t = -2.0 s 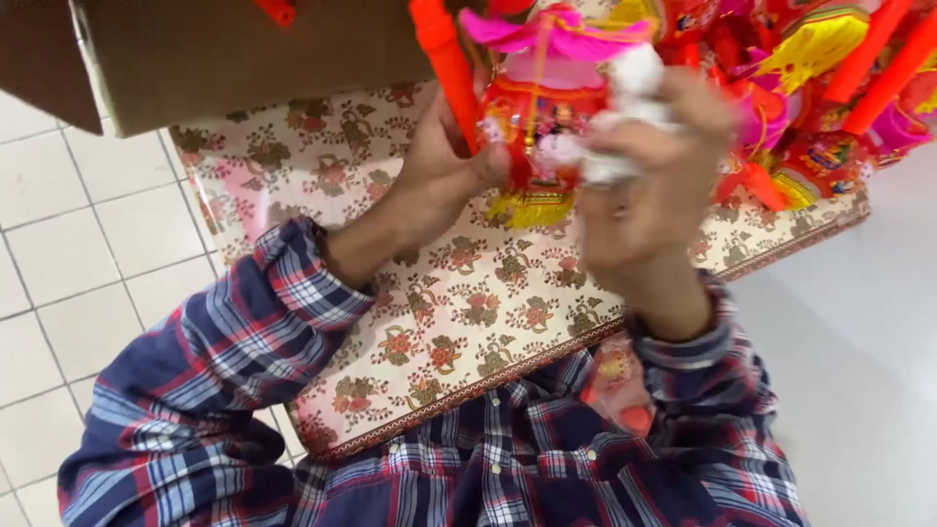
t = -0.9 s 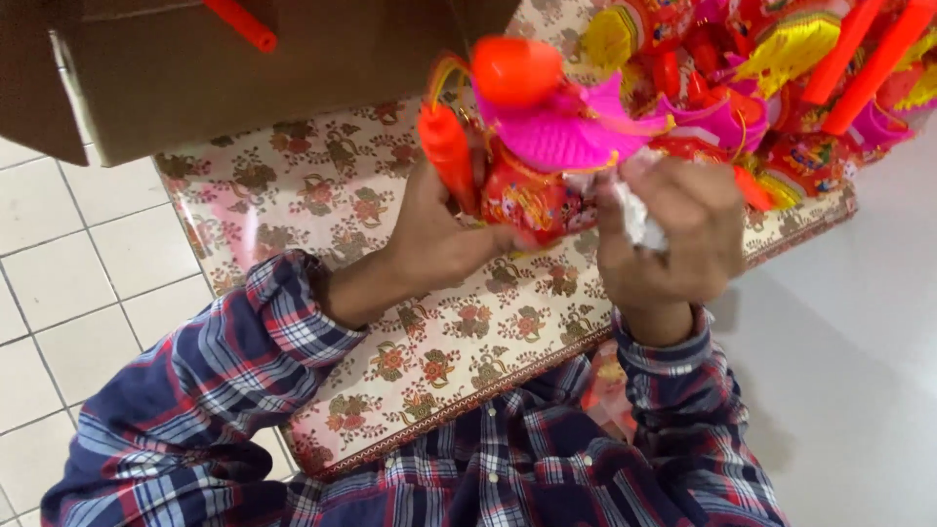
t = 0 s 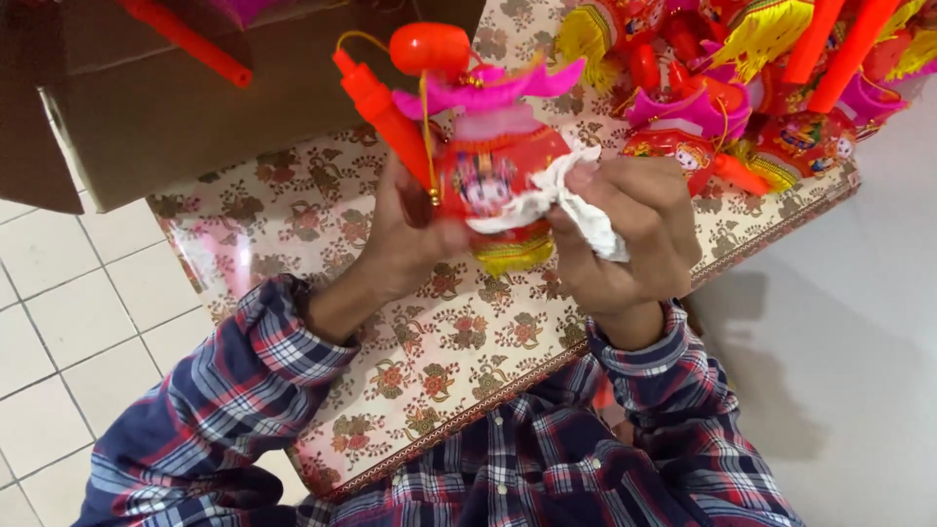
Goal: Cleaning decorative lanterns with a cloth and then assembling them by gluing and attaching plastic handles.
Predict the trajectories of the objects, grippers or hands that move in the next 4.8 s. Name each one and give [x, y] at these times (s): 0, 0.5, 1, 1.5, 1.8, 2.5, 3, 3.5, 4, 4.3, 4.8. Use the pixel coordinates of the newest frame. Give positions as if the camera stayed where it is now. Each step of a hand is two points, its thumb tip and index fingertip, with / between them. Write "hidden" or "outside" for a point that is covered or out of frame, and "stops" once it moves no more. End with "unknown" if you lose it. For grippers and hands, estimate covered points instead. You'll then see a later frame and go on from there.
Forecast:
red lantern with pink roof: [498, 154] [470, 155] [488, 136] [470, 147] [470, 151] [474, 132] [496, 133] [495, 143] [523, 170] [515, 163] [492, 155]
crumpled white cloth: [564, 198] [522, 223] [582, 193] [528, 238] [534, 238] [515, 205] [571, 185] [541, 217] [571, 228] [602, 206] [547, 230]
left hand: [473, 245]/[463, 128] [482, 245]/[409, 108] [458, 208]/[426, 100] [452, 219]/[437, 96] [470, 230]/[433, 119] [452, 171]/[406, 100] [449, 215]/[473, 119] [473, 203]/[459, 139] [494, 230]/[475, 163] [472, 209]/[468, 182] [468, 212]/[468, 144]
right hand: [547, 202]/[575, 181] [507, 237]/[506, 192] [578, 195]/[587, 173] [530, 224]/[539, 215] [569, 184]/[569, 171] [508, 214]/[518, 197] [558, 189]/[574, 177] [556, 211]/[560, 193] [569, 226]/[569, 209] [597, 183]/[602, 154] [473, 201]/[483, 173]

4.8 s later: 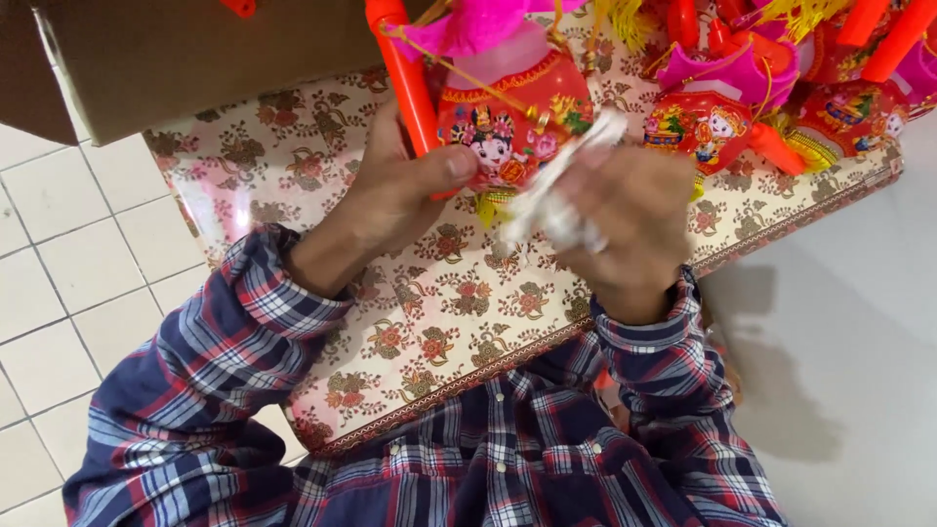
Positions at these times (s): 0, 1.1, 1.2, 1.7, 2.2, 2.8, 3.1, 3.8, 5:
red lantern with pink roof: [509, 100] [536, 108] [527, 106] [545, 120] [544, 99] [564, 114] [546, 107] [573, 144] [566, 170]
crumpled white cloth: [564, 190] [629, 144] [584, 183] [634, 146] [595, 163] [746, 115] [640, 141] [711, 205] [683, 182]
left hand: [480, 161]/[485, 89] [480, 156]/[502, 105] [463, 141]/[492, 115] [469, 147]/[488, 148] [482, 151]/[483, 146] [501, 152]/[498, 81] [498, 154]/[485, 71] [537, 179]/[536, 110] [540, 221]/[532, 138]
right hand: [486, 155]/[499, 123] [615, 123]/[650, 96] [592, 170]/[616, 149] [636, 190]/[653, 105] [597, 157]/[589, 108] [778, 97]/[710, 138] [616, 127]/[631, 128] [672, 188]/[672, 187] [659, 165]/[673, 170]

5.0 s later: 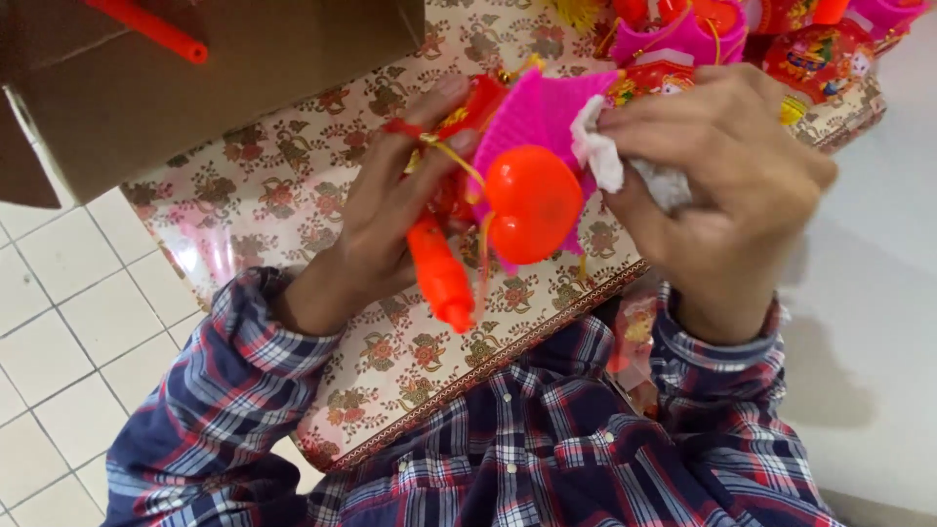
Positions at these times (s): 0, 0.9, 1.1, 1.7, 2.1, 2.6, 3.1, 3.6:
red lantern with pink roof: [505, 158] [530, 194] [517, 172] [507, 164] [513, 190] [514, 191] [487, 112] [489, 106]
crumpled white cloth: [615, 154] [606, 148] [586, 157] [560, 130] [543, 134] [523, 104] [608, 196] [538, 164]
left hand: [492, 212]/[463, 132] [505, 248]/[498, 168] [502, 242]/[482, 150] [503, 235]/[484, 151] [503, 239]/[515, 203] [508, 229]/[516, 197] [482, 180]/[427, 95] [494, 195]/[454, 126]
right hand: [588, 141]/[605, 143] [580, 144]/[587, 139] [575, 128]/[571, 138] [559, 175]/[562, 155] [543, 166]/[537, 171] [543, 160]/[543, 162] [583, 183]/[582, 185] [492, 158]/[514, 162]

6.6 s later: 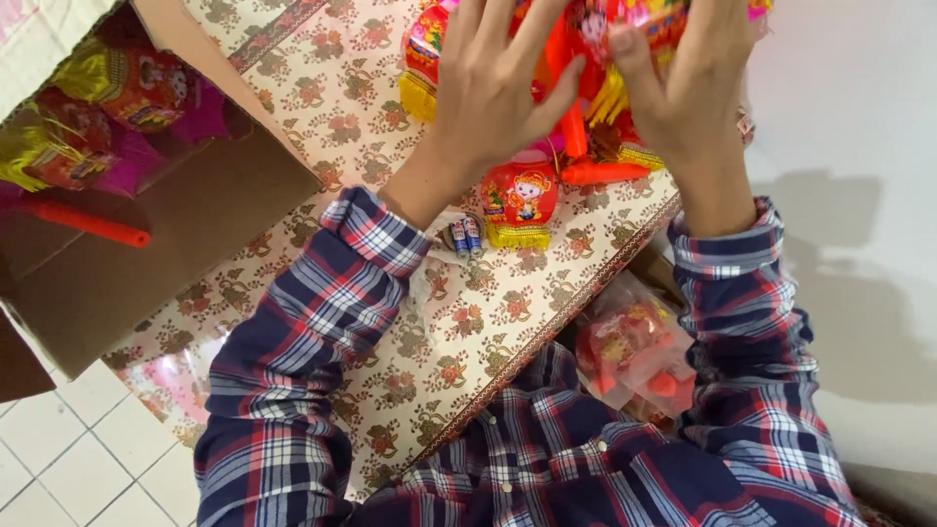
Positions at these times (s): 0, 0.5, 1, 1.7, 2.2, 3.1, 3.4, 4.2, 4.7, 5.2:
red lantern with pink roof: [644, 26] hidden hidden hidden [561, 54] stops
red lantern with pink roof: hidden hidden hidden hidden hidden [109, 178] [43, 272] [4, 345] [66, 301] [148, 337]
orange plastic handle tube: hidden hidden hidden hidden hidden hidden hidden [264, 368] [301, 298] [325, 266]
left hand: [581, 47]/outside [572, 41]/outside [574, 48]/outside [462, 105]/[450, 105] [99, 211]/[98, 223] [158, 199]/[38, 163] [46, 300]/outside outside outside [205, 316]/[176, 279]

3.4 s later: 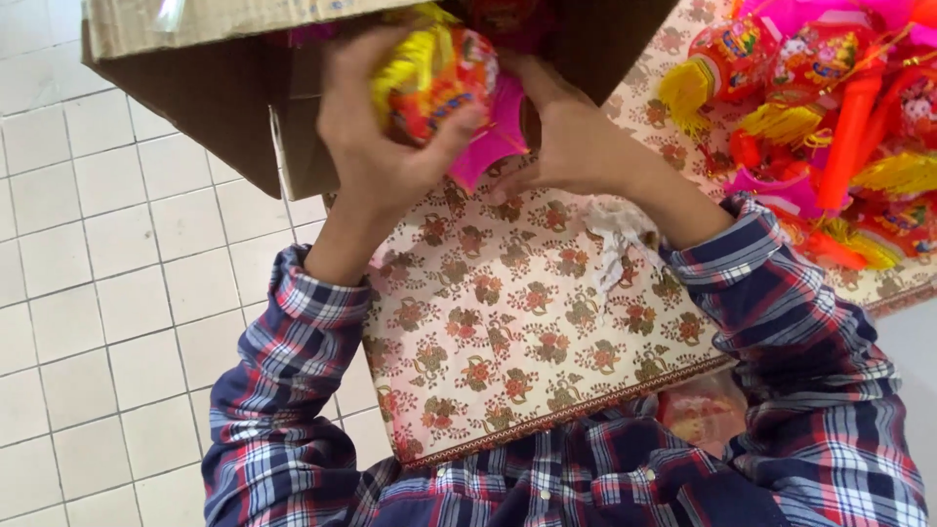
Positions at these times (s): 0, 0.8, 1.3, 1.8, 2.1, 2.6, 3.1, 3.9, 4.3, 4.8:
red lantern with pink roof: [447, 88] [361, 123] [364, 123] [431, 188] stops
orange plastic handle tube: hidden [529, 258] [576, 216] [606, 200] [637, 198] [621, 207] [624, 228] [629, 237] [627, 232] [620, 235]
left hand: [473, 106]/[402, 36] [282, 146]/[264, 84] [314, 126]/[285, 96] [532, 187]/[534, 145] [609, 207]/[604, 163] [602, 216]/[587, 185] [602, 220]/[582, 204] [623, 253]/[604, 221] [615, 247]/[590, 219] [612, 242]/[590, 219]
right hand: [480, 201]/[501, 52] [528, 260]/[520, 237] [573, 234]/[562, 198] [596, 211]/[590, 186] [633, 196]/[621, 198] [606, 215]/[613, 197] [605, 235]/[618, 215] [639, 248]/[639, 225] [618, 247]/[632, 222] [622, 248]/[625, 221]

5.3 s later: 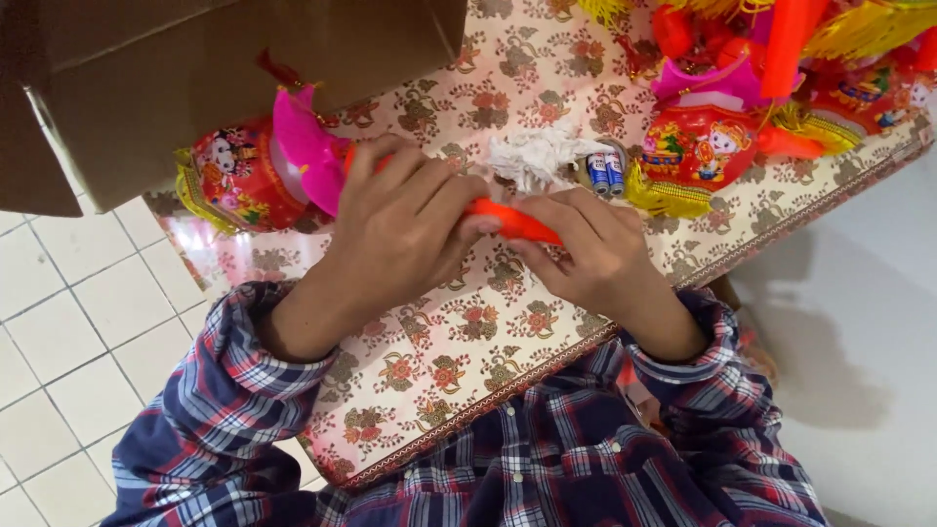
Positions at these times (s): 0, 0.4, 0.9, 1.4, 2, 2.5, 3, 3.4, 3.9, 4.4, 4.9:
orange plastic handle tube: [520, 224] [526, 232] [536, 224] [574, 237] [490, 242] [506, 236] [527, 233] [525, 232] [529, 240] [528, 245] [483, 239]
blue and white battery: [597, 171] [597, 171] [597, 171] [597, 171] [597, 171] [591, 170] [615, 204] [573, 253] [548, 261] hidden hidden
blue and white battery: [613, 171] [613, 171] [613, 171] [613, 171] [613, 171] [607, 170] [615, 216] [567, 268] [550, 276] [583, 272] [487, 246]
left hand: [505, 217]/[482, 192] [519, 241]/[510, 208] [496, 210]/[461, 218] [519, 230]/[511, 181] [498, 256]/[511, 229] [518, 251]/[535, 204] [527, 242]/[542, 211] [524, 231]/[542, 208] [524, 236]/[543, 210] [524, 234]/[546, 217] [500, 248]/[514, 199]
right hand: [510, 235]/[520, 203] [535, 253]/[525, 203] [521, 232]/[536, 206] [568, 228]/[567, 210] [589, 202]/[611, 197] [591, 185]/[595, 180] [633, 215]/[655, 199] [595, 264]/[623, 269] [557, 269]/[567, 269] [596, 286]/[637, 289] [506, 266]/[544, 181]

